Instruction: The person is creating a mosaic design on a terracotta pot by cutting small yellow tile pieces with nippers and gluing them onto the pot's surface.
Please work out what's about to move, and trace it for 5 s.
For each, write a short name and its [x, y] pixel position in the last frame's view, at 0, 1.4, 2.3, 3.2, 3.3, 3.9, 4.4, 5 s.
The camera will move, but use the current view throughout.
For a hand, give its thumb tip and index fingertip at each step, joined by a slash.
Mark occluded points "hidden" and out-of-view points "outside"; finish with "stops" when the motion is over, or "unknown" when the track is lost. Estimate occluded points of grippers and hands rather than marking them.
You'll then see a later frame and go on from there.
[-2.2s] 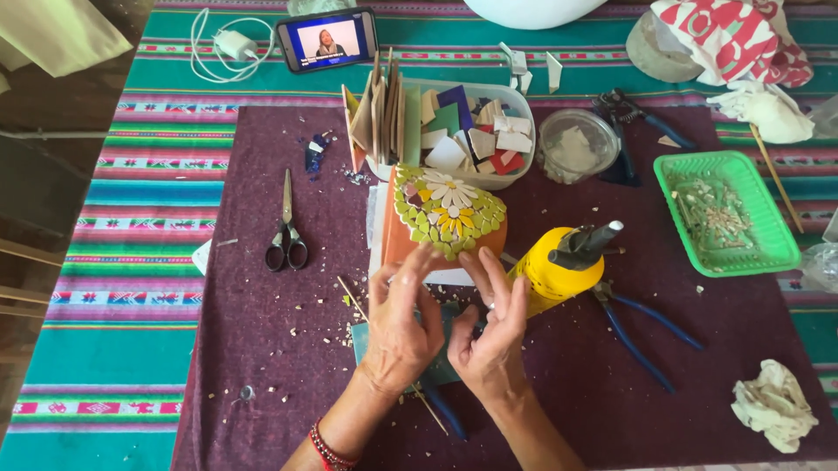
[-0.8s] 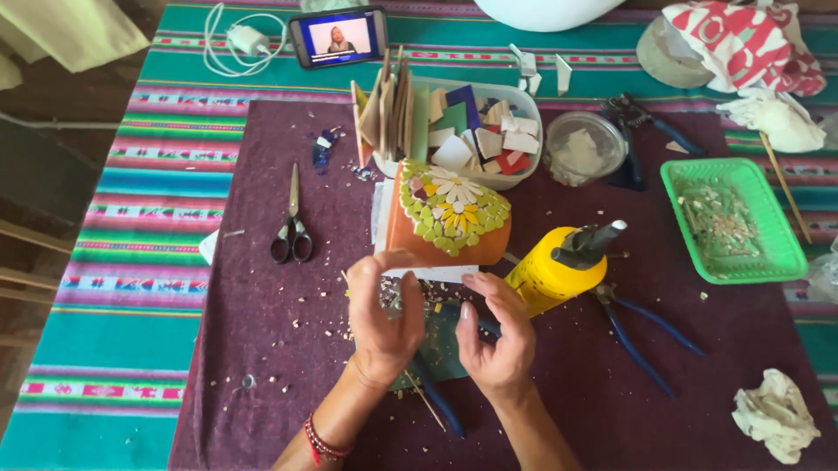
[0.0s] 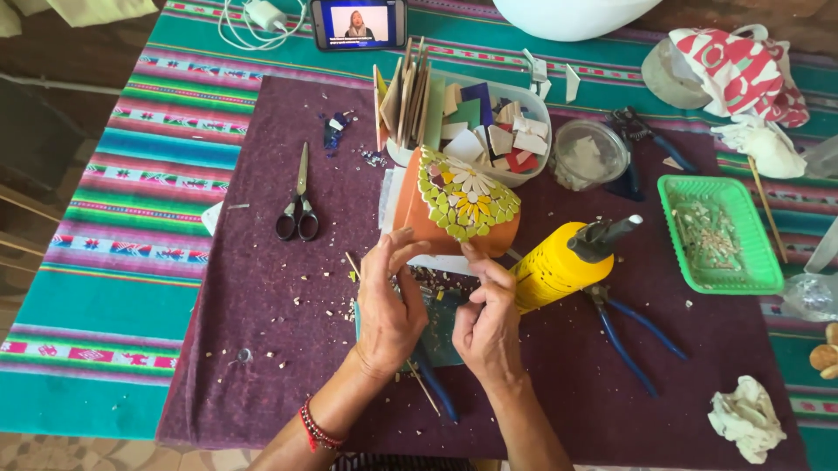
tile nippers with blue and yellow handles: [422, 356] [422, 356] [415, 369] [390, 322] [404, 307] [465, 299] [487, 292] [482, 295]
left hand: [406, 265]/[389, 235] [439, 281]/[445, 260] [399, 337]/[414, 310] [409, 319]/[437, 275] [413, 325]/[443, 290] [451, 356]/[439, 310] [456, 371]/[450, 314] [472, 369]/[471, 316]
right hand: [475, 294]/[470, 298] [433, 305]/[435, 302] [410, 351]/[414, 321] [384, 403]/[449, 277] [393, 390]/[448, 273] [454, 317]/[453, 295] [469, 315]/[466, 302] [470, 318]/[470, 306]

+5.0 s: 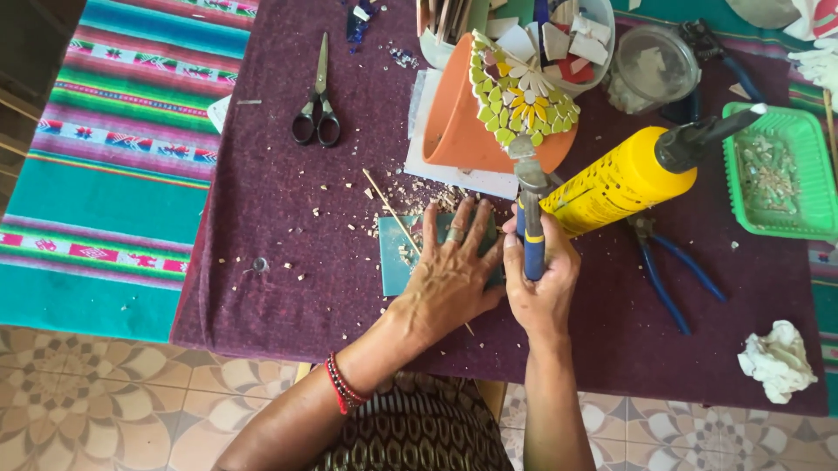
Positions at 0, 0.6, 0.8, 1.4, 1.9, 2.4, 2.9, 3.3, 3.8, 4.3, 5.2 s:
tile nippers with blue and yellow handles: [529, 209] [539, 204] [534, 204] [500, 209] [486, 211] [485, 210] [485, 212] [485, 220] [497, 229] [487, 233] [482, 235]
small yellow tile piece: hidden hidden hidden hidden [457, 236] [439, 220] [421, 209] [422, 204] [441, 198] [437, 199] [431, 202]
thin wooden skewer: [418, 251] [396, 256] stops
square teal tile: [439, 253] [416, 261] stops
left hand: [502, 294]/[505, 238] [477, 325]/[490, 239] [429, 202]/[445, 202] [423, 220]/[438, 216] [447, 234]/[457, 218] [435, 230]/[437, 208] [430, 224]/[420, 206] [425, 215]/[420, 206] [443, 212]/[433, 192] [427, 208]/[399, 170] [426, 206]/[389, 160]
right hand: [511, 235]/[514, 222] [522, 234]/[529, 204] [517, 234]/[522, 212] [501, 237]/[512, 209] [489, 242]/[504, 211] [488, 243]/[502, 210] [489, 243]/[499, 213] [493, 239]/[496, 218] [499, 251]/[505, 232] [492, 253]/[501, 230] [483, 260]/[492, 249]

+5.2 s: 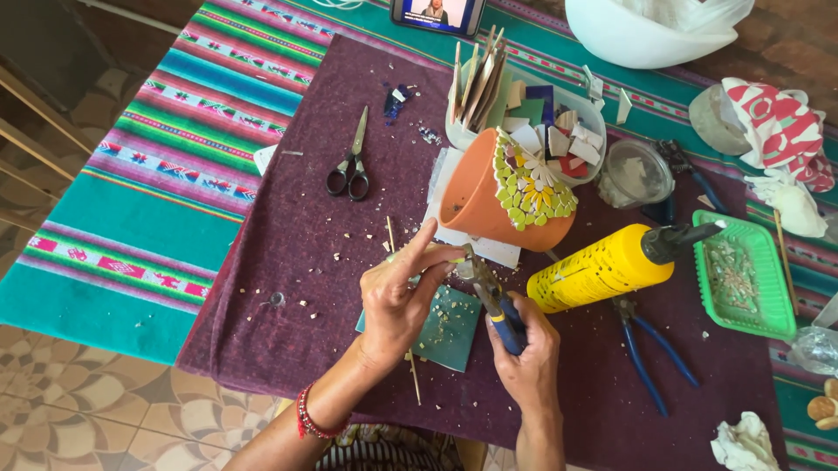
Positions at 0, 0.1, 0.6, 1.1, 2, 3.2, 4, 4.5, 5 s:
tile nippers with blue and yellow handles: [490, 296] [490, 296] [495, 297] [494, 295] [500, 293] [485, 292] [485, 292] [518, 292] [490, 292]
small yellow tile piece: [458, 260] [459, 261] [459, 259] [455, 257] [450, 251] [449, 251] [451, 254] [446, 248] [446, 249]
left hand: [451, 263]/[431, 221] [452, 263]/[431, 220] [451, 262]/[438, 226] [451, 260]/[458, 248] [447, 256]/[451, 244] [444, 253]/[434, 237] [445, 254]/[425, 230] [439, 248]/[418, 218] [438, 251]/[416, 222]
right hand: [488, 318]/[497, 309] [487, 318]/[498, 312] [491, 318]/[500, 323] [491, 318]/[503, 316] [498, 312]/[511, 300] [495, 320]/[514, 290] [494, 321]/[509, 297] [509, 312]/[523, 334] [488, 317]/[509, 304]

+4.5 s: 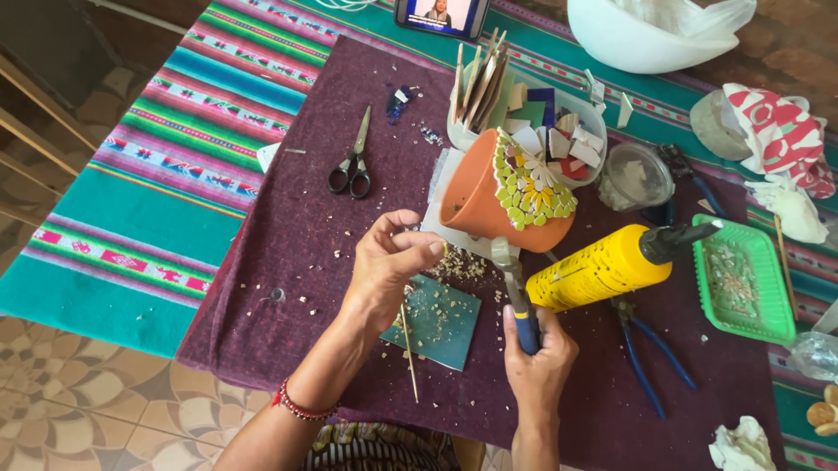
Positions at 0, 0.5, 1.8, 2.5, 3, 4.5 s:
tile nippers with blue and yellow handles: [516, 292] [488, 292] [481, 295] [485, 296] [480, 296] [500, 294]
right hand: [507, 312]/[520, 334] [486, 316]/[507, 304] [482, 321]/[501, 300] [490, 319]/[499, 316] [482, 321]/[502, 300] [500, 322]/[511, 314]

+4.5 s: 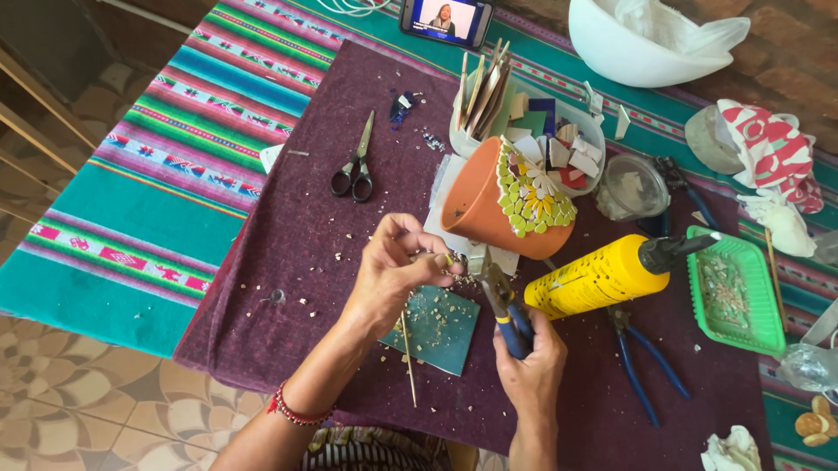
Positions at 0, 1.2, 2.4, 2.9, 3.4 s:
tile nippers with blue and yellow handles: [500, 300] [481, 299] [490, 298] [479, 299] [478, 301]
right hand: [500, 328]/[511, 320] [492, 338]/[508, 306] [495, 330]/[504, 327] [493, 337]/[503, 310] [492, 337]/[499, 309]

